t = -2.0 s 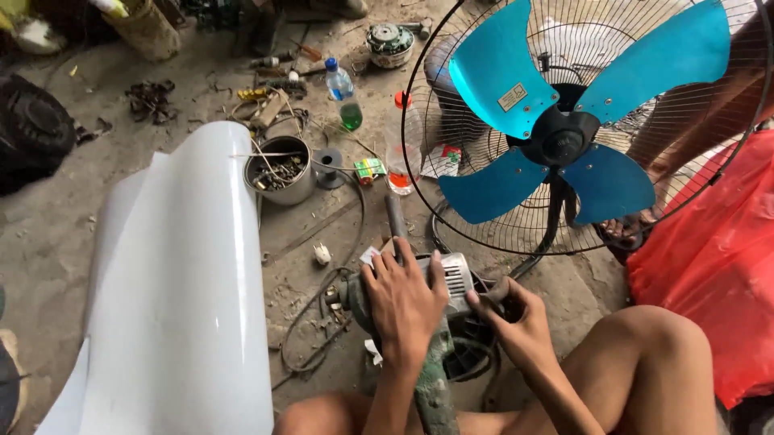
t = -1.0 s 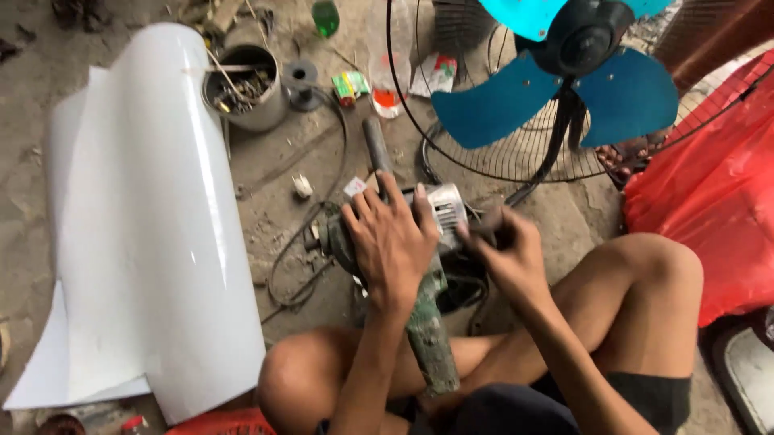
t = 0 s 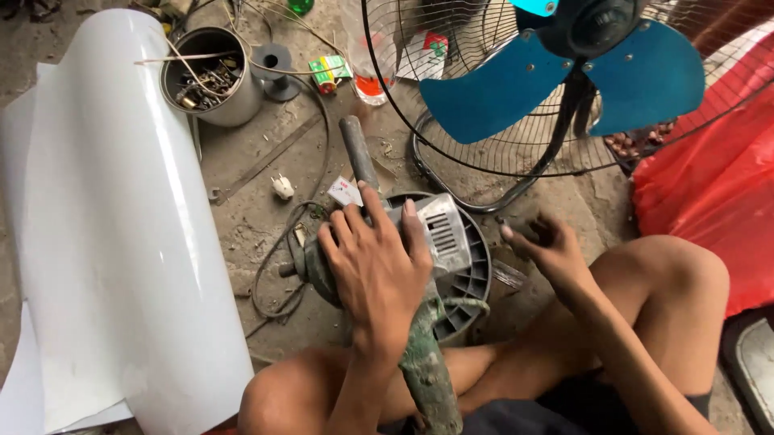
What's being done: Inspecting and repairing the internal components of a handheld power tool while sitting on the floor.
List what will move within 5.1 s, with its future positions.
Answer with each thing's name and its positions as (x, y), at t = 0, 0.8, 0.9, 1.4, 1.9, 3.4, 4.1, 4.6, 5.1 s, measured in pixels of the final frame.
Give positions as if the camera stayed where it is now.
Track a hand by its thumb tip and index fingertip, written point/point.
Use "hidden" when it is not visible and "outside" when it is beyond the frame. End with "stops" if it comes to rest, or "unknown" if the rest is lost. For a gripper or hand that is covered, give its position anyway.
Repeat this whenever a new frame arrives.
small piece of sandpaper: (518, 226) (516, 224) (501, 236) (476, 233) (426, 192) (447, 229) (437, 213) (422, 204) hidden
left hand: (411, 201)/(367, 186) (412, 207)/(363, 188) (412, 205)/(364, 187) (390, 186)/(365, 205) (370, 184)/(369, 208) (368, 185)/(369, 220) (367, 188)/(371, 227) (367, 190)/(366, 224) (371, 195)/(366, 226)
right hand: (498, 235)/(517, 222) (509, 232)/(514, 221) (490, 247)/(496, 230) (441, 241)/(466, 244) (397, 202)/(421, 202) (423, 250)/(438, 240) (415, 231)/(431, 224) (410, 220)/(424, 194) (425, 257)/(452, 192)

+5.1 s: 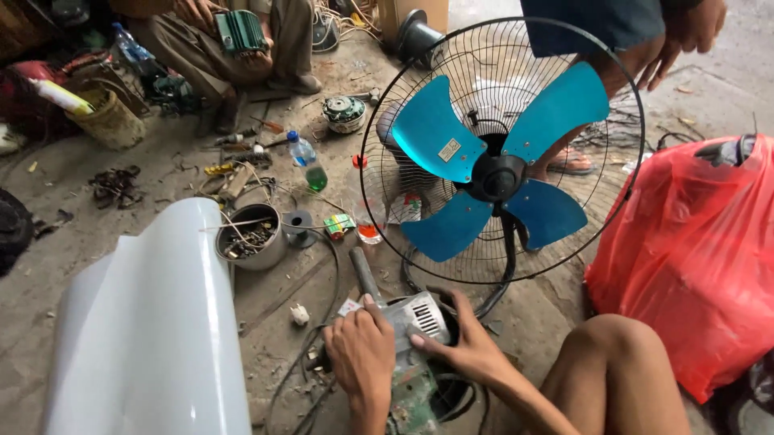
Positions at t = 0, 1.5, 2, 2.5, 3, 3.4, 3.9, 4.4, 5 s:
small piece of sandpaper: hidden hidden hidden hidden (415, 317) (413, 311) (418, 313) (424, 316) (428, 307)
right hand: (414, 343)/(429, 292) (410, 331)/(433, 280) (415, 343)/(438, 289) (396, 309)/(422, 260) (406, 325)/(427, 281) (409, 321)/(436, 277) (415, 307)/(440, 263) (422, 321)/(418, 298) (430, 319)/(434, 304)

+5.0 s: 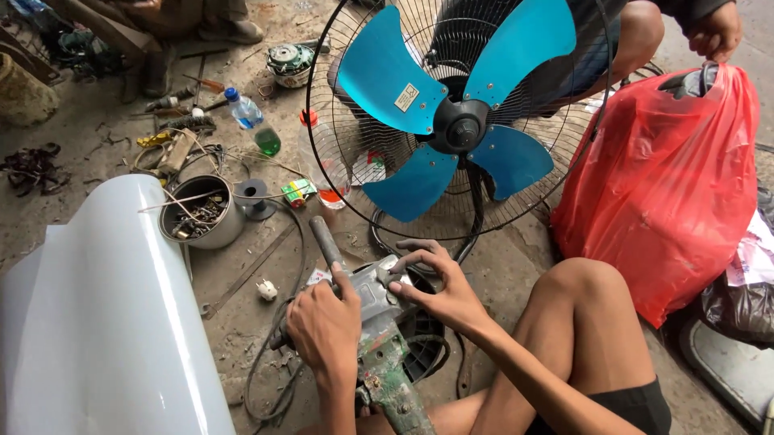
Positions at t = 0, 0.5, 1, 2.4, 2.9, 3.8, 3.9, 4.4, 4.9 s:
green and silver power drill: (370, 314) (372, 319) (370, 314) (372, 316) (373, 323) (364, 337) stops
small piece of sandpaper: (389, 279) (391, 279) (403, 296) (396, 298) (393, 301) (388, 305) (386, 305) (385, 326) (391, 299)
left hand: (335, 268)/(330, 298) (338, 267)/(338, 304) (342, 266)/(340, 301) (344, 268)/(336, 301) (335, 270)/(333, 304) (344, 274)/(338, 319) (342, 270)/(332, 313) (343, 270)/(334, 308) (345, 271)/(334, 317)
right hand: (392, 291)/(396, 275) (394, 296)/(390, 265) (409, 300)/(400, 289) (400, 387)/(396, 307) (382, 346)/(384, 271) (434, 367)/(397, 316) (437, 386)/(393, 321) (438, 389)/(396, 342) (429, 344)/(397, 301)

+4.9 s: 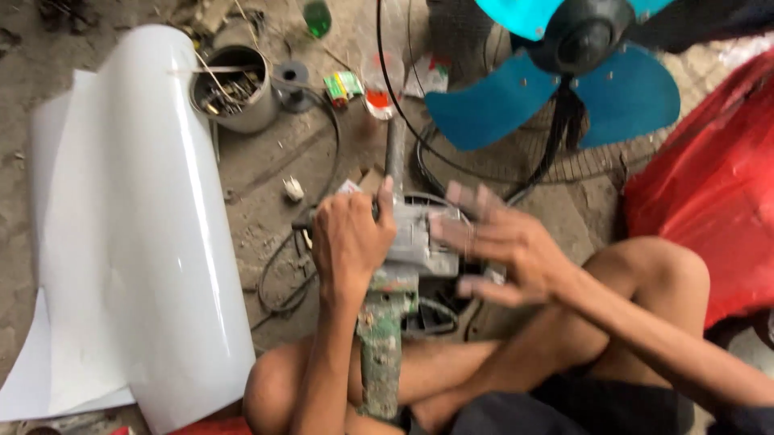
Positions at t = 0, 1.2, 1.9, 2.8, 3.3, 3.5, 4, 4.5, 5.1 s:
small piece of sandpaper: (431, 226) hidden (416, 227) (415, 229) (411, 252) hidden hidden hidden (417, 222)
left hand: (385, 181)/(360, 228) (381, 170)/(369, 207) (376, 167)/(371, 221) (374, 175)/(366, 223) (378, 173)/(363, 216) (379, 174)/(366, 215) (379, 180)/(367, 223) (375, 173)/(365, 217) (379, 171)/(371, 218)
right hand: (460, 285)/(437, 229) (439, 298)/(411, 247) (439, 266)/(417, 222) (431, 285)/(411, 232) (440, 304)/(409, 249) (438, 316)/(407, 259) (441, 286)/(420, 238) (436, 290)/(422, 222) (433, 269)/(420, 223)

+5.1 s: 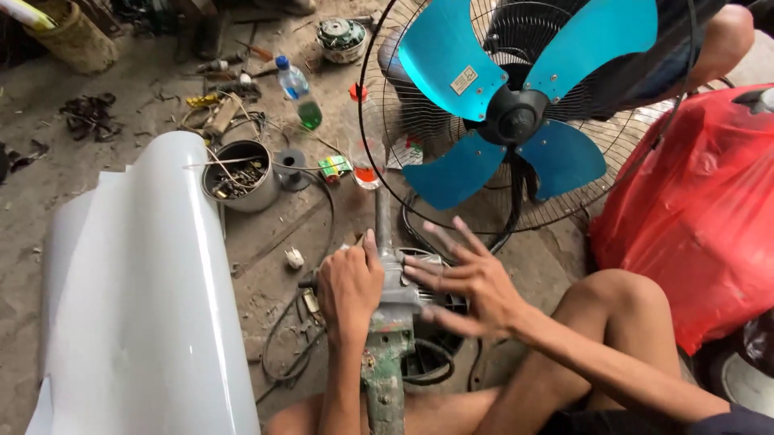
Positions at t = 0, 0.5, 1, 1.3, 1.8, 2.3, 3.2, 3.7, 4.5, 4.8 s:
small piece of sandpaper: (404, 272) (398, 295) (407, 260) hidden hidden hidden hidden hidden hidden hidden
right hand: (423, 312)/(407, 273) (415, 349)/(398, 303) (431, 305)/(411, 262) (433, 352)/(403, 293) (436, 321)/(414, 266) (440, 352)/(410, 294) (449, 336)/(420, 297) (449, 326)/(428, 289) (407, 242)/(416, 248) (388, 231)/(400, 239)

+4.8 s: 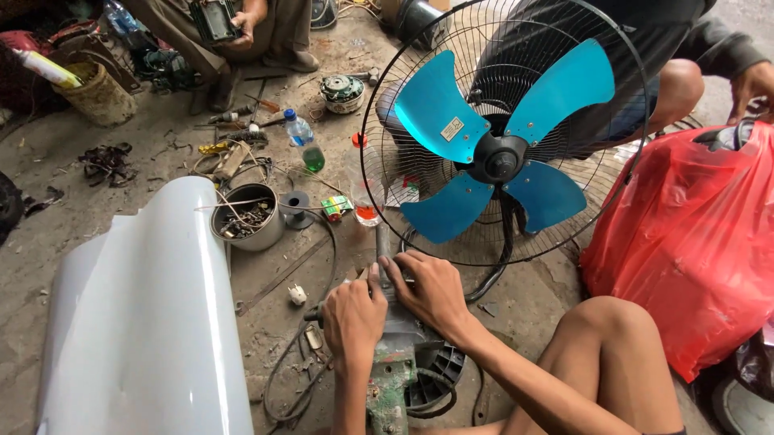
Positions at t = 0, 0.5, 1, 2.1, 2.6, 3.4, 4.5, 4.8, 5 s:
small piece of sandpaper: hidden hidden hidden (400, 284) (418, 285) (417, 295) (431, 291) (427, 293) (424, 307)
left hand: (372, 266)/(365, 306) (366, 271)/(367, 305) (364, 271)/(364, 290) (408, 305)/(411, 292) (415, 302)/(414, 290) (413, 301)/(413, 297) (402, 277)/(376, 276) (394, 277)/(367, 280) (393, 276)/(365, 275)
right hand: (386, 263)/(398, 271) (376, 257)/(394, 271) (378, 257)/(394, 273) (395, 293)/(395, 269) (428, 296)/(430, 290) (424, 309)/(426, 294) (422, 294)/(449, 252) (420, 294)/(447, 252) (419, 307)/(442, 260)

